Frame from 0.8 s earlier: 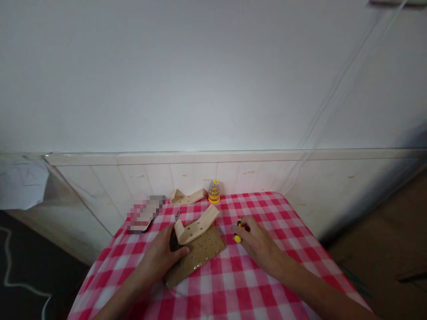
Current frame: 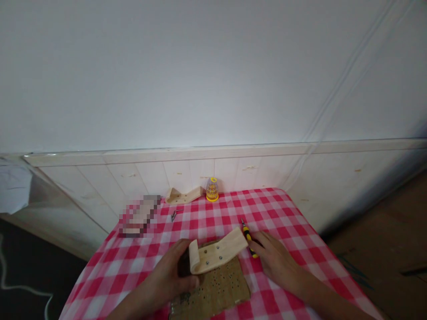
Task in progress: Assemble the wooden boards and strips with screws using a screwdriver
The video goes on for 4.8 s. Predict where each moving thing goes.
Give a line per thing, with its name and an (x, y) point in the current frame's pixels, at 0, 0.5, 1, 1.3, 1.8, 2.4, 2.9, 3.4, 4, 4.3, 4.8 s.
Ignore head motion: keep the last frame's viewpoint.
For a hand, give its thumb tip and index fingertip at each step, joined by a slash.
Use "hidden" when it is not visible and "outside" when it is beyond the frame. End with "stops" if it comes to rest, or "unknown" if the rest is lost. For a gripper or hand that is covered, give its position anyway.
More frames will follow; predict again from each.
narrow curved wooden strip: (185, 198) (189, 197) (184, 196) (182, 241) (214, 293) (226, 285) (224, 274) (220, 270) stops
left hand: (197, 282)/(199, 245) (194, 200)/(190, 198) (193, 197)/(193, 197) (202, 239)/(205, 235) (238, 307)/(244, 284) outside/(193, 284) (197, 292)/(193, 277) (195, 289)/(187, 273) (196, 290)/(189, 272) (195, 292)/(190, 278) (196, 288)/(188, 278)
right hand: (261, 248)/(244, 242) (258, 242)/(247, 236) (258, 242)/(247, 238) (261, 235)/(251, 231) (246, 289)/(244, 295) (251, 268)/(246, 268) (248, 257)/(254, 259) (245, 261)/(249, 254) (244, 260)/(242, 241) (246, 262)/(245, 246) (243, 264)/(244, 246)

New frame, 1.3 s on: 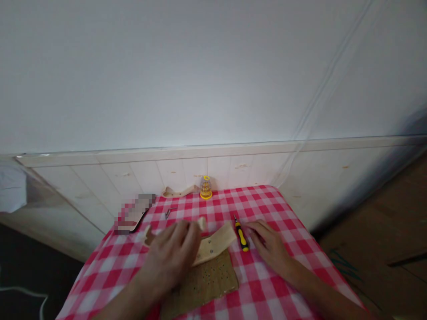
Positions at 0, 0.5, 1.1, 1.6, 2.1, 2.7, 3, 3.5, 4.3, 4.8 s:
narrow curved wooden strip: (173, 236) (202, 282) (215, 276) (213, 265) (211, 263) stops
left hand: (192, 232)/(196, 229) (223, 293)/(230, 273) (188, 308)/(183, 275) (188, 283)/(184, 270) (186, 281)/(179, 267) (186, 282)/(181, 265) (186, 284)/(181, 271) (187, 280)/(180, 271) (189, 279)/(180, 270) (190, 278)/(182, 269)
right hand: (250, 229)/(241, 226) (230, 276)/(230, 282) (238, 259)/(234, 259) (235, 249)/(242, 252) (233, 253)/(238, 247) (233, 253)/(232, 235) (235, 255)/(235, 240) (232, 256)/(234, 240) (232, 254)/(233, 237) (232, 255)/(231, 235)

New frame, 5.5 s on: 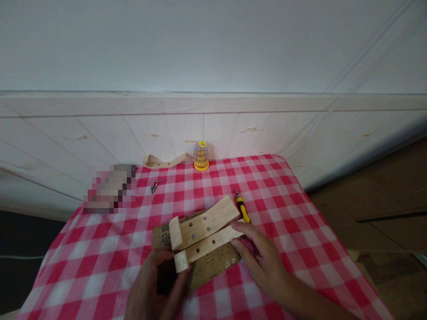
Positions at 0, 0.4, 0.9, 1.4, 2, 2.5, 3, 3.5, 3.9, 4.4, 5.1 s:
left hand: (184, 263)/(175, 255) (183, 263)/(174, 254) (185, 263)/(175, 256) (184, 264)/(174, 255) (184, 264)/(175, 255) (187, 263)/(175, 255) (186, 264)/(176, 256) (187, 263)/(175, 253) (187, 270)/(170, 251) (116, 261)/(116, 242) (153, 180)/(157, 184)
right hand: (237, 239)/(231, 226) (236, 238)/(235, 214) (235, 238)/(235, 214) (235, 238)/(235, 214) (235, 238)/(231, 220) (236, 237)/(239, 209) (236, 237)/(238, 209) (235, 237)/(237, 208) (237, 238)/(240, 209) (270, 221)/(261, 204) (296, 245)/(279, 226)

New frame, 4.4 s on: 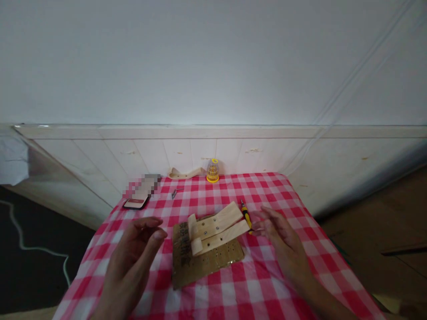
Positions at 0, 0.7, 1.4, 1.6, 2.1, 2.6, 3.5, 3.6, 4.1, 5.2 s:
small metal screw: hidden hidden hidden hidden hidden (238, 247) (223, 232) (222, 232) (220, 234) (219, 234)
left hand: (161, 229)/(157, 221) (175, 188)/(176, 191) (182, 180)/(183, 184) (185, 189)/(185, 193) (237, 270)/(237, 281) unknown
right hand: (265, 218)/(260, 208) (283, 235)/(274, 226) (284, 244)/(276, 234) (274, 248)/(268, 236) unknown

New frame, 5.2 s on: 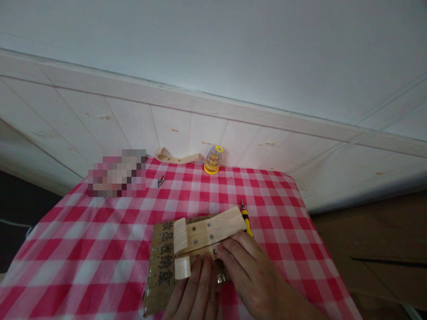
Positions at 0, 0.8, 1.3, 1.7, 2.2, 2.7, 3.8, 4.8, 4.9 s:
yellow and black screwdriver: (246, 220) (246, 220) (246, 220) (246, 220) (246, 220) (246, 220) (246, 220) (253, 222) (266, 215)
left hand: (210, 290)/(215, 269) (209, 291)/(216, 267) (209, 291)/(216, 268) (210, 292)/(217, 267) (209, 293)/(216, 270) (209, 293)/(216, 270) (209, 293)/(218, 266) (213, 287)/(218, 260) (212, 286)/(218, 259)
right hand: (226, 261)/(215, 251) (224, 262)/(213, 252) (225, 262)/(215, 253) (223, 265)/(212, 255) (221, 266)/(212, 258) (219, 265)/(211, 258) (223, 265)/(213, 254) (258, 229)/(255, 218) (271, 224)/(269, 214)

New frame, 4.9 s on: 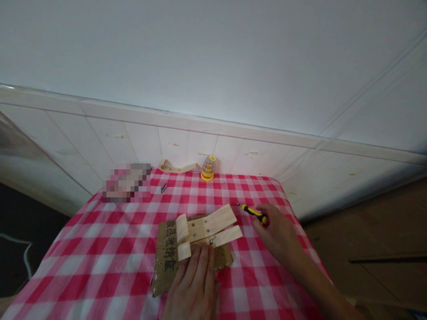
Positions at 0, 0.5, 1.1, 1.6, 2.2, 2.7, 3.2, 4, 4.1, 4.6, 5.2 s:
yellow and black screwdriver: (254, 212) (222, 214) (220, 220) (221, 219) (219, 220) (219, 225) (219, 228) (217, 226) stops
right hand: (256, 216)/(254, 209) (228, 214)/(225, 201) (225, 219)/(223, 204) (227, 221)/(225, 205) (223, 223)/(221, 208) (225, 229)/(219, 214) (220, 229)/(213, 220) (225, 228)/(212, 218) (229, 231)/(214, 216) (222, 226)/(218, 216) (228, 228)/(213, 212)

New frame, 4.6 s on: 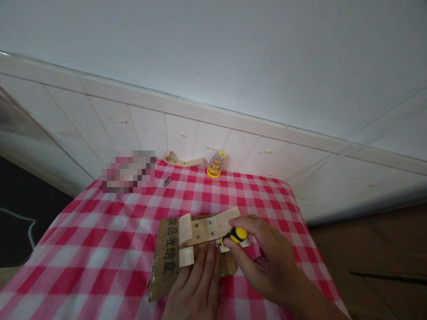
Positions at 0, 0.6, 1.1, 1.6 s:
right hand: (234, 236)/(230, 225) (240, 240)/(226, 220) (236, 241)/(226, 227) (236, 242)/(225, 236)

